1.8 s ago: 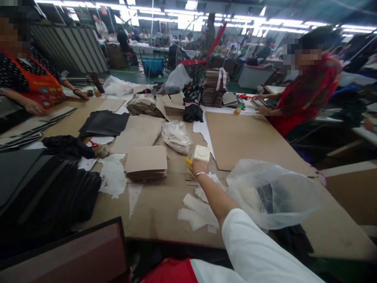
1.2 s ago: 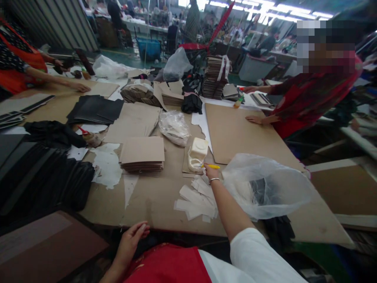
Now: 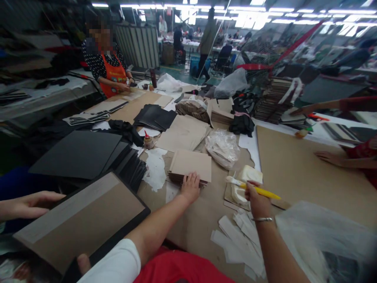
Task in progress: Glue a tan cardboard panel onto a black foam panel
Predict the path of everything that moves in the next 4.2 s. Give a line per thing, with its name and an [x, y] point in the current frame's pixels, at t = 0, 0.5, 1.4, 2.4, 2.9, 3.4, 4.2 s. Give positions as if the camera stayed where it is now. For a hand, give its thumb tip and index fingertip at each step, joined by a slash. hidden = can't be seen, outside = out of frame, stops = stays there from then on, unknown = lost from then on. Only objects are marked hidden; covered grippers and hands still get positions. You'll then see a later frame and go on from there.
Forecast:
yellow-handled glue brush: [220, 185] [191, 160] [220, 171] hidden hidden [154, 212] hidden
black-edged tan panel with white strip: [82, 224] [82, 224] [82, 224] [82, 224] [94, 218] [100, 222] [179, 221]
left hand: [199, 189]/[199, 176] [196, 184]/[197, 177] [196, 182]/[198, 177] [152, 243]/[146, 222] [117, 247]/[94, 236] [43, 241]/[26, 241] [162, 207]/[161, 201]

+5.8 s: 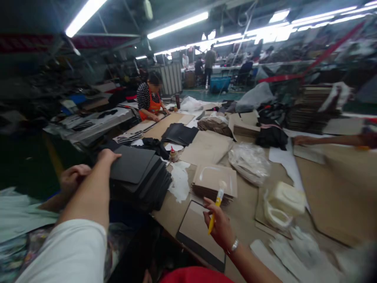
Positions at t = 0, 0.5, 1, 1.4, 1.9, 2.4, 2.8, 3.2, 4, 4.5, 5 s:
yellow-handled glue brush: [216, 208] [248, 208] [238, 224] [233, 232] [243, 195] [238, 175] [210, 171] [239, 169] [256, 191] [245, 199] [236, 242]
black foam panel: [131, 164] [167, 194] [208, 228] stops
tan cardboard panel: [216, 178] [216, 178] [216, 178] [216, 178] [216, 178] [216, 178] [216, 178] [214, 178] [207, 163] [211, 183] [205, 230]
right hand: [205, 214]/[206, 209] [232, 207]/[239, 203] unknown

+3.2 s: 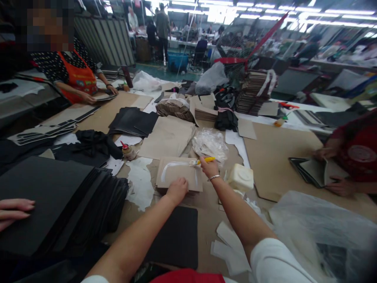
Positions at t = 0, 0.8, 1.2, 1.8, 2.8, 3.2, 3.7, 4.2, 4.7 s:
yellow-handled glue brush: [204, 160] [222, 188] [212, 198] [206, 234] [200, 226] [199, 226] [201, 221] [195, 221] [169, 211]
tan cardboard panel: [180, 174] [167, 163] [175, 188] [175, 234] [172, 228] [171, 228] [174, 227] [171, 228] [171, 228]
left hand: [187, 190]/[187, 185] [162, 176]/[160, 178] [147, 198]/[147, 197] [152, 235]/[150, 236] [150, 231]/[148, 232] [150, 230]/[148, 233] [153, 229]/[158, 220] [174, 241]/[172, 219] [174, 243]/[173, 224]
right hand: [199, 158]/[199, 163] [215, 185]/[213, 181] [203, 198]/[205, 195] [200, 238]/[199, 237] [195, 232]/[194, 230] [194, 233]/[193, 228] [194, 230]/[195, 224] [192, 230]/[191, 222] [165, 208]/[165, 210]

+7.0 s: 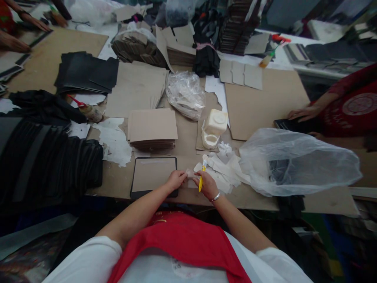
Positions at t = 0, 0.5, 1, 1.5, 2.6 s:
yellow-handled glue brush: [202, 175] [200, 168] [197, 175] [185, 173] [177, 155]
white fabric strip: [192, 175] [190, 174] [188, 176] [166, 176] [154, 162]
left hand: [187, 174]/[186, 180] [189, 175]/[184, 182] [186, 176]/[181, 181] [158, 174]/[159, 176] [139, 162]/[139, 165]
right hand: [195, 178]/[195, 174] [195, 173]/[193, 170] [195, 181]/[192, 177] [175, 178]/[179, 175] [169, 159]/[173, 154]

